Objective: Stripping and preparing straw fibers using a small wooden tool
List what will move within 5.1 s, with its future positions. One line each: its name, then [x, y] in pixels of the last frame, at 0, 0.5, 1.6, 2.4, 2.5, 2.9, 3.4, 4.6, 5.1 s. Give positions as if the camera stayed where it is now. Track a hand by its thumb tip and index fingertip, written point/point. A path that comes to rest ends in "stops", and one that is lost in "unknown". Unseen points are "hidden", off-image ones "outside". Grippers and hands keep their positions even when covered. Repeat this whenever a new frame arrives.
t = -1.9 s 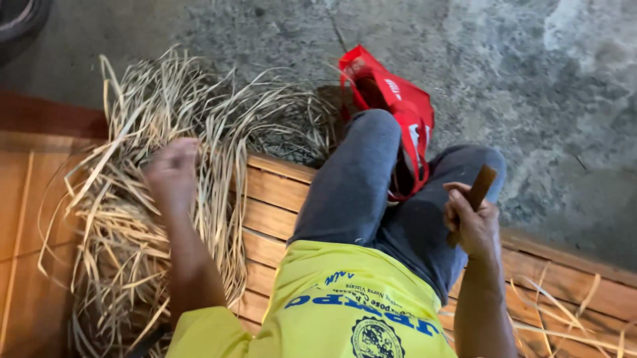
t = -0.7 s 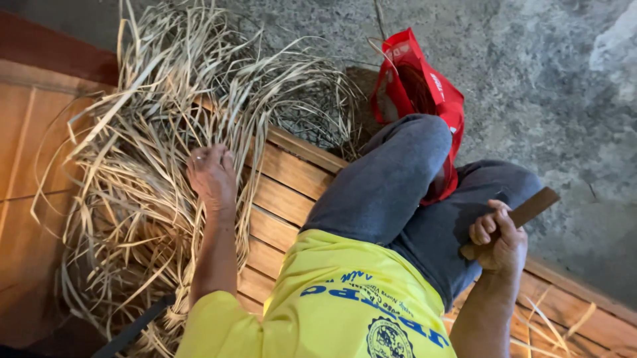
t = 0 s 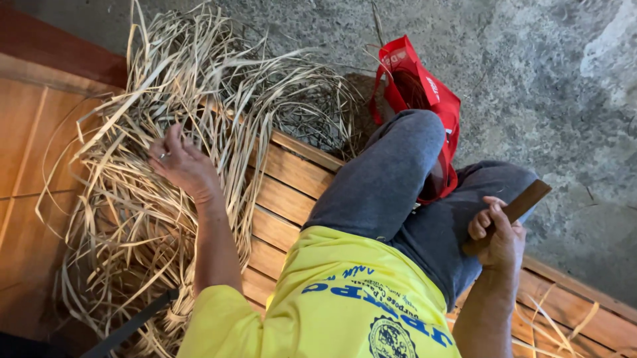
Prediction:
flat wooden stick tool: [509, 215] [505, 211] outside [419, 186] [426, 180] [555, 188] [451, 157] [520, 221] [478, 182]
long pale straw strip: hidden hidden [579, 227] outside [607, 287] [604, 201] [478, 158] [548, 189] [506, 190]
left hand: [184, 139]/[182, 132] [218, 149]/[219, 149] [347, 205]/[354, 202] [424, 183]/[423, 184] [416, 188]/[417, 189] [308, 153]/[315, 155] [414, 176]/[412, 181] [396, 129]/[399, 129] [391, 123]/[394, 124]
right hand: [498, 206]/[489, 199] [493, 205]/[487, 198] outside/[631, 240] [426, 200]/[416, 187] [430, 189]/[416, 181] [555, 191]/[541, 183] [439, 166]/[445, 163] [553, 206]/[523, 206] [482, 188]/[470, 169]

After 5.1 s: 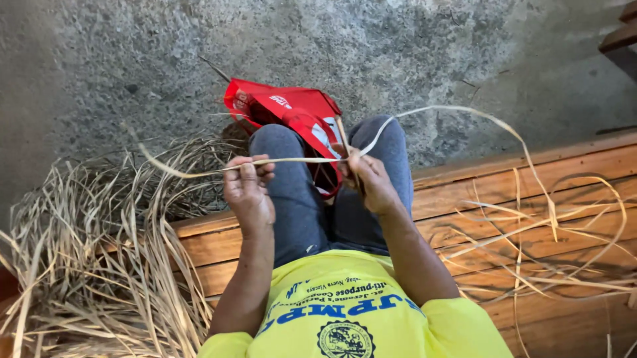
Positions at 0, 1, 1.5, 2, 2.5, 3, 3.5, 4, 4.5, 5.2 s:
flat wooden stick tool: [348, 154] [321, 156] [312, 168] [327, 205] [368, 172] [333, 164] [345, 182] [373, 187] [332, 160] [325, 190]
long pale straw strip: [368, 148] [401, 143] [368, 136] [345, 200] [363, 159] [347, 169] [343, 187] [310, 164] [315, 160] [290, 174]
left hand: [242, 162]/[245, 160] [307, 167]/[310, 166] [295, 136]/[304, 148] [239, 112]/[249, 120] [323, 157]/[337, 153] [322, 151]/[329, 155] [283, 136]/[292, 140] [216, 131]/[229, 132] [311, 163]/[319, 161] [242, 138]/[248, 144]
right hand: [352, 158]/[338, 147] [319, 165]/[314, 163] [310, 179]/[311, 180] [330, 218]/[328, 220] [377, 160]/[359, 170] [329, 174]/[328, 176] [346, 189]/[339, 195] [381, 184]/[366, 192] [326, 170]/[326, 173] [326, 204]/[327, 208]

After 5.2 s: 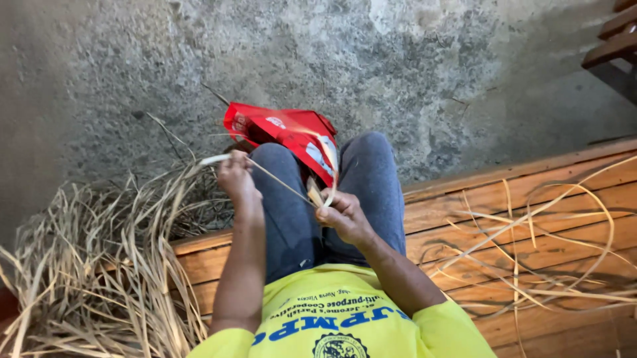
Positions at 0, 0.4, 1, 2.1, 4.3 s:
flat wooden stick tool: [317, 197] [351, 208] [446, 248] [286, 173] [507, 202]
long pale straw strip: [284, 183] [269, 181] [238, 164] [277, 184] [174, 190]
left hand: [238, 150]/[243, 155] [204, 152]/[209, 154] [115, 179]/[125, 176] [262, 191]/[258, 177] [28, 246]/[33, 230]
right hand: [318, 211]/[319, 214] [354, 216]/[350, 220] [444, 236]/[460, 214] [284, 187]/[293, 196] [527, 197]/[498, 202]

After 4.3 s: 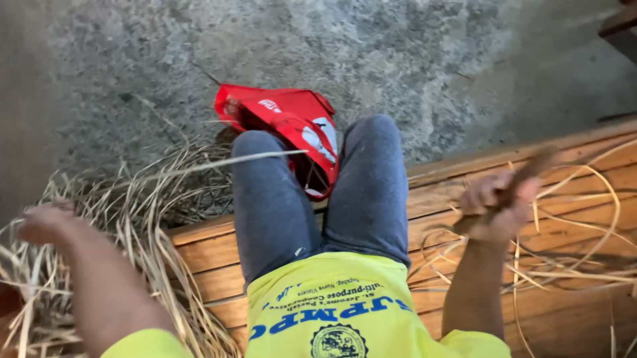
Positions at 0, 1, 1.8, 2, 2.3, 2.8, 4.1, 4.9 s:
flat wooden stick tool: [506, 191] [415, 125] [334, 168] [311, 163] [315, 164] [307, 165] [381, 179] [284, 172]
long pale straw strip: [164, 175] [375, 131] [379, 132] [392, 165] [374, 154] [368, 145] [270, 180] [294, 176]
left hand: [13, 232]/[18, 216] [264, 149]/[277, 144] [278, 168]/[288, 162] [298, 174]/[304, 169] [289, 188]/[296, 189] [284, 187]/[284, 185] [65, 207]/[68, 207] [274, 168]/[273, 165]
right hand: [527, 186]/[497, 191] [414, 123]/[417, 134] [343, 167]/[344, 181] [317, 164]/[314, 185] [318, 172]/[314, 172] [310, 179]/[309, 170] [389, 167]/[378, 179] [286, 183]/[288, 187]

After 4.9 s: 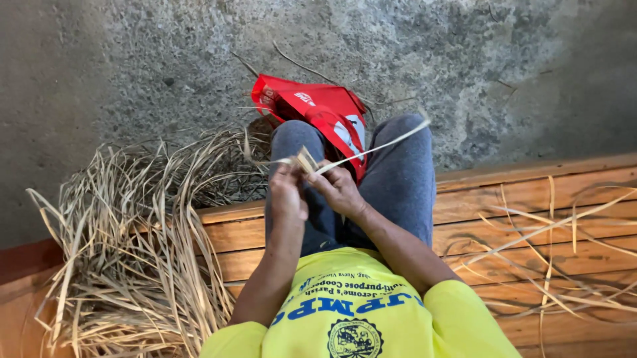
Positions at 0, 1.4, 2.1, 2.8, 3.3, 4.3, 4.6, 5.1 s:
flat wooden stick tool: [310, 166] [312, 160] [340, 210] [397, 150] [321, 153] [366, 234] [428, 250] [363, 177]
long pale straw strip: [318, 171] [298, 156] [293, 192] [322, 146] [331, 161] [299, 196] [296, 203] [322, 118]
left hand: [300, 162]/[300, 159] [298, 150]/[303, 150] [210, 138]/[216, 132] [283, 144]/[284, 137] [311, 147]/[315, 143] [218, 134]/[218, 136] [173, 152]/[175, 146] [271, 124]/[265, 125]
right hand: [310, 177]/[312, 181] [313, 171]/[315, 175] [342, 221]/[344, 227] [397, 147]/[389, 149] [320, 164]/[319, 169] [367, 246]/[365, 249] [435, 267]/[426, 263] [367, 181]/[367, 187]

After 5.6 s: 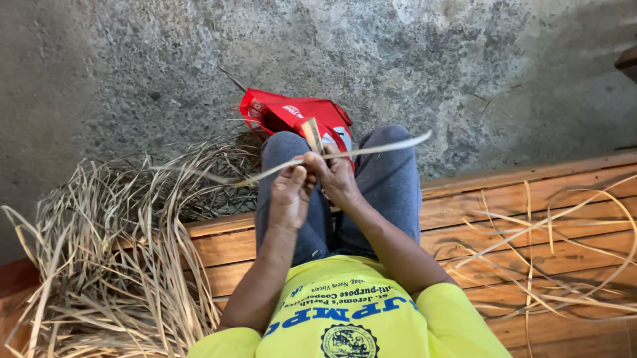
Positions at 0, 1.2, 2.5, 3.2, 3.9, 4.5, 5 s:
flat wooden stick tool: [317, 149] [437, 246] [404, 107] [429, 82] [337, 115] [419, 82] [557, 78]
long pale straw strip: [294, 163] [281, 209] [355, 157] [402, 133] [380, 119] [346, 147] [284, 174]
left hand: [300, 164]/[303, 160] [125, 163]/[131, 165] [325, 176]/[331, 178] [321, 172]/[322, 175] [332, 165]/[335, 168] [218, 237]/[224, 224] [81, 263]/[69, 277]
right hand: [306, 157]/[311, 158] [445, 260]/[435, 260] [394, 123]/[401, 118] [435, 88]/[431, 82] [327, 125]/[333, 127] [408, 85]/[411, 99] [543, 76]/[544, 101]

